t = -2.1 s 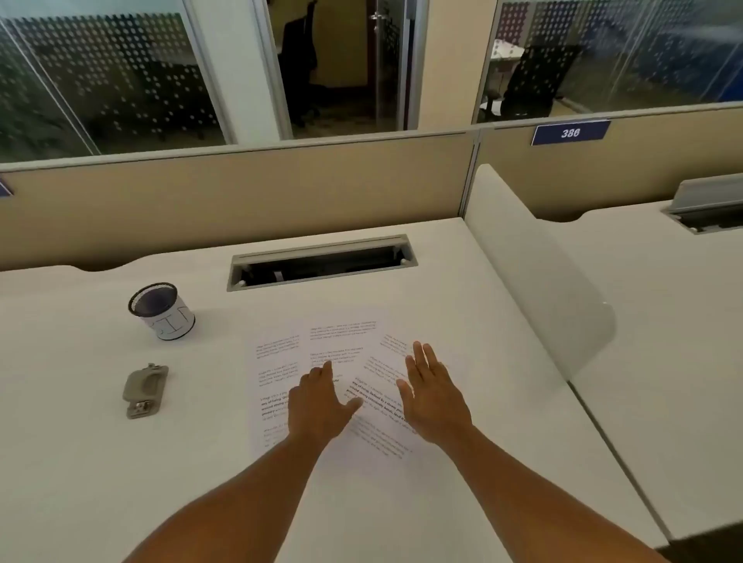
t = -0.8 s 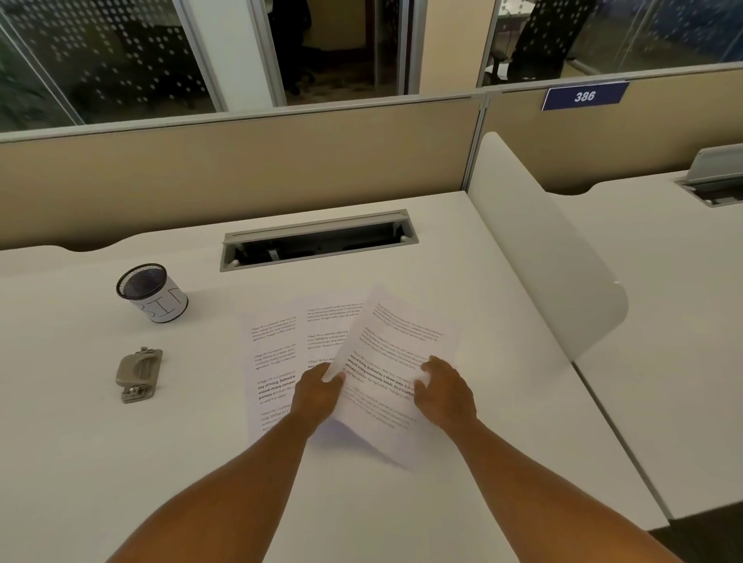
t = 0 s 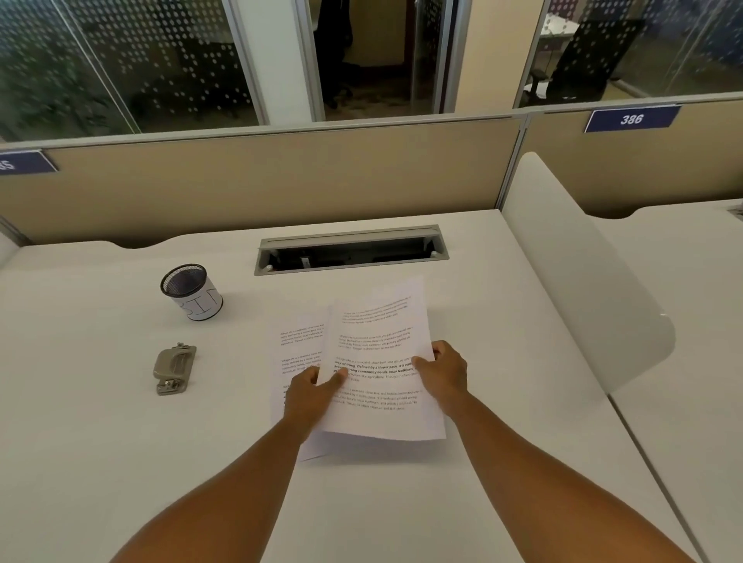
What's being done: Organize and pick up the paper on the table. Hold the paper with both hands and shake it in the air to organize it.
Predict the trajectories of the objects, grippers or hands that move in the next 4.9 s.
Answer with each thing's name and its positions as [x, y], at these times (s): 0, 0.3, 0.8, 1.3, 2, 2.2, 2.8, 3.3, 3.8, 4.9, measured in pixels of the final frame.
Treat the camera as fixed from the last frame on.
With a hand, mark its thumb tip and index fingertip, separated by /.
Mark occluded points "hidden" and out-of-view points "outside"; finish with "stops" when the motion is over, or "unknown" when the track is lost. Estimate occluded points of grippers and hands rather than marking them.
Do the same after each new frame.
printed white paper sheets: [376, 367] [374, 384] [376, 382] [379, 371] [337, 377] [331, 389] [328, 392] [335, 398] [342, 360] [351, 317]
left hand: [345, 369]/[338, 375] [353, 382]/[336, 381] [354, 381]/[320, 376] [338, 366]/[338, 356] [296, 362]/[295, 374] [293, 374]/[284, 384] [295, 374]/[265, 386] [302, 379]/[296, 376] [310, 351]/[310, 343] [327, 309]/[321, 297]
right hand: [419, 358]/[423, 354] [411, 375]/[418, 374] [413, 384]/[427, 373] [414, 374]/[428, 361] [379, 359]/[386, 345] [374, 364]/[371, 365] [375, 373]/[374, 363] [381, 373]/[382, 362] [376, 347]/[395, 331] [392, 306]/[401, 292]

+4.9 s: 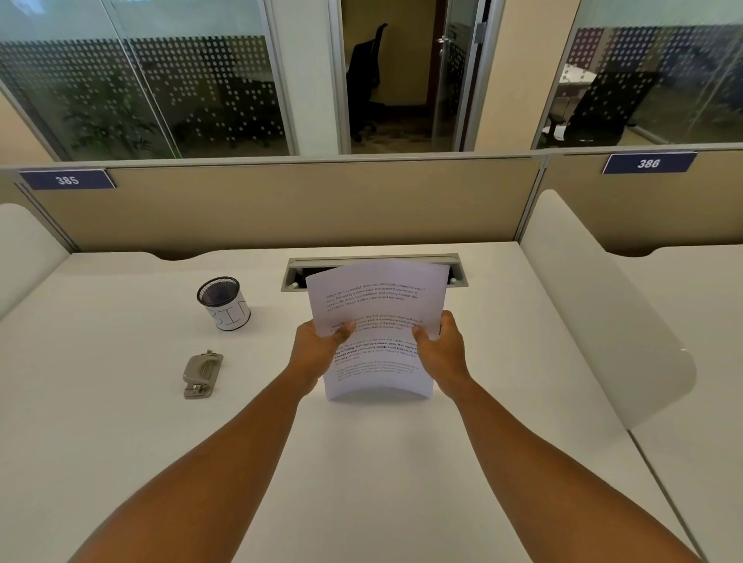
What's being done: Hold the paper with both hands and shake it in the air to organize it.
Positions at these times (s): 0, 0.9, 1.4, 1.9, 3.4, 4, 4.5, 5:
printed white paper sheets: [378, 332] [383, 335] [384, 331] [414, 299] [382, 319] [382, 358] stops
left hand: [355, 324]/[350, 313] [353, 336]/[349, 324] [353, 335]/[351, 327] [340, 335]/[331, 329] [322, 315]/[320, 308] [331, 359]/[327, 344] [328, 359]/[325, 345] [328, 370]/[325, 353]
right hand: [416, 325]/[425, 313] [422, 340]/[432, 326] [427, 336]/[431, 326] [440, 329]/[448, 318] [450, 345]/[463, 337] [439, 364]/[444, 349] [442, 364]/[448, 349] [446, 359]/[452, 346]

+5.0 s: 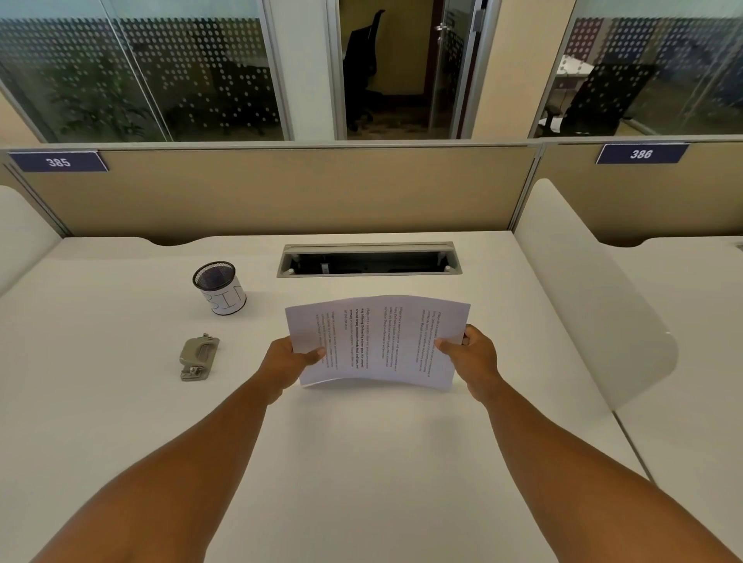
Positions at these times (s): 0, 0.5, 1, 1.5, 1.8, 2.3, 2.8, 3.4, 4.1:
printed white paper sheets: [378, 340] [386, 332] [399, 311] [388, 288] [370, 280] [364, 278] [383, 325] [382, 321] [397, 302]
left hand: [324, 351]/[321, 335] [319, 333]/[320, 331] [306, 317]/[304, 316] [334, 302]/[333, 299] [340, 293]/[336, 284] [329, 286]/[327, 278] [347, 323]/[350, 316] [343, 311]/[345, 305] [345, 333]/[347, 327]
right hand: [439, 341]/[445, 329] [451, 325]/[455, 319] [462, 328]/[467, 322] [441, 326]/[450, 312] [425, 325]/[435, 308] [427, 328]/[435, 318] [418, 343]/[421, 330] [420, 335]/[424, 321] [431, 322]/[435, 311]

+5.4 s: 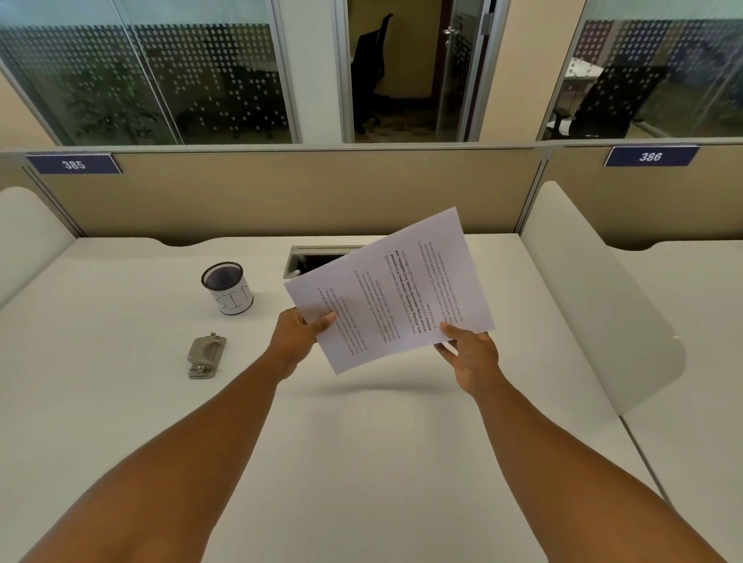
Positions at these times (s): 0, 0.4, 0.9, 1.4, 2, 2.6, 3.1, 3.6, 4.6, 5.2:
printed white paper sheets: [395, 296] [383, 323] [383, 340] [383, 339] [385, 339] [400, 310] [397, 299] [386, 300] [394, 340] [379, 347]
left hand: [333, 315]/[332, 306] [322, 314]/[323, 307] [332, 337]/[329, 326] [333, 341]/[330, 330] [323, 335]/[324, 329] [322, 318]/[319, 314] [352, 306]/[352, 301] [352, 306]/[353, 298] [362, 332]/[365, 328] [304, 337]/[303, 333]
right hand: [440, 329]/[454, 312] [442, 338]/[447, 328] [439, 342]/[446, 331] [440, 343]/[446, 331] [447, 337]/[449, 329] [456, 337]/[462, 323] [441, 337]/[450, 319] [433, 343]/[441, 325] [435, 335]/[434, 329] [419, 340]/[416, 335]

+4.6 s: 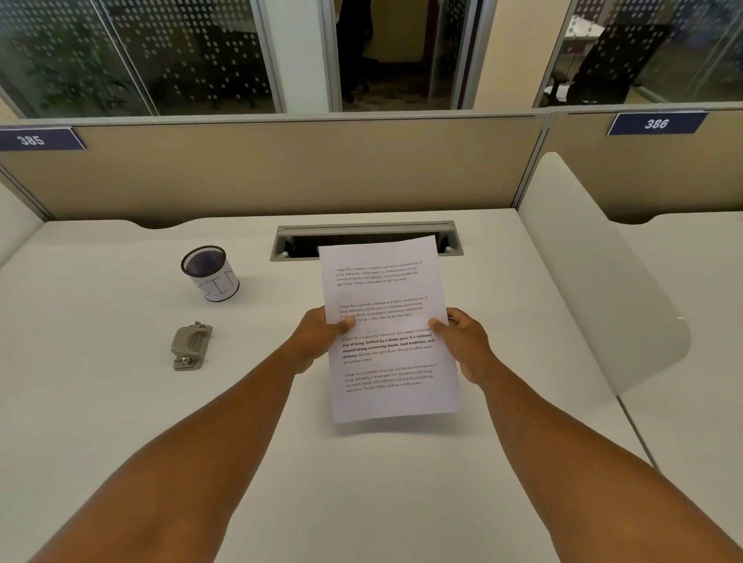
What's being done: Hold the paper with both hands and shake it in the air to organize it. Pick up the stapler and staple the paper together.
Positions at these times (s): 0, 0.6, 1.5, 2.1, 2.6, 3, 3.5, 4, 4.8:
printed white paper sheets: [388, 327] [373, 333] [332, 332] [324, 332] [333, 328] [359, 327] [398, 333] [403, 334] [410, 324]
metal hole punch (stapler): [192, 345] [192, 345] [191, 344] [189, 345] [225, 327] [288, 327] [323, 325] [333, 326] [343, 320]
left hand: [354, 319]/[357, 315] [294, 325]/[293, 321] [179, 336]/[166, 342] [174, 335]/[180, 351] [212, 323]/[216, 334] [276, 323]/[279, 328] [311, 320]/[312, 326] [323, 318]/[321, 324] [338, 310]/[336, 315]
right hand: [431, 321]/[430, 315] [414, 325]/[411, 319] [373, 325]/[368, 320] [364, 327]/[358, 323] [376, 326]/[370, 322] [403, 326]/[398, 320] [442, 333]/[437, 325] [448, 333]/[444, 324] [457, 324]/[454, 315]

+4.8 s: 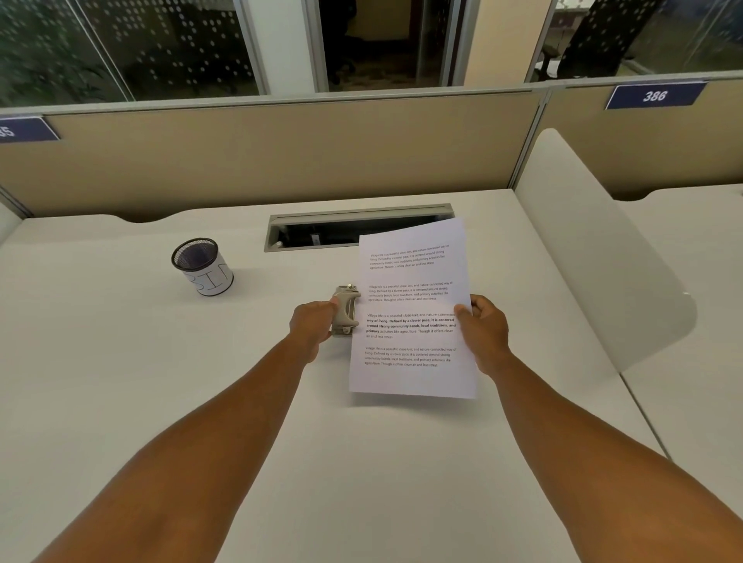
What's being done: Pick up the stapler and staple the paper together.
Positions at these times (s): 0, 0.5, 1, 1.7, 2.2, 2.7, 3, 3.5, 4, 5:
printed white paper sheets: [413, 311] [408, 316] [413, 327] [418, 326] [415, 335] [416, 342] stops
metal hole punch (stapler): [345, 310] [347, 310] [352, 322] [361, 328] [359, 333] stops
left hand: [338, 300]/[336, 305] [338, 307]/[338, 312] [344, 314]/[343, 325] [357, 317]/[352, 330] [355, 321]/[351, 331] [356, 326]/[351, 334] [360, 325]/[352, 333] [360, 325]/[348, 327] stops
right hand: [461, 308]/[457, 300] [453, 314]/[450, 306] [455, 322]/[450, 314] [458, 321]/[453, 314] [454, 324]/[448, 319] [462, 325]/[467, 319] [458, 330]/[456, 336] [436, 335]/[450, 326] [428, 342]/[441, 327] [428, 342]/[442, 326]

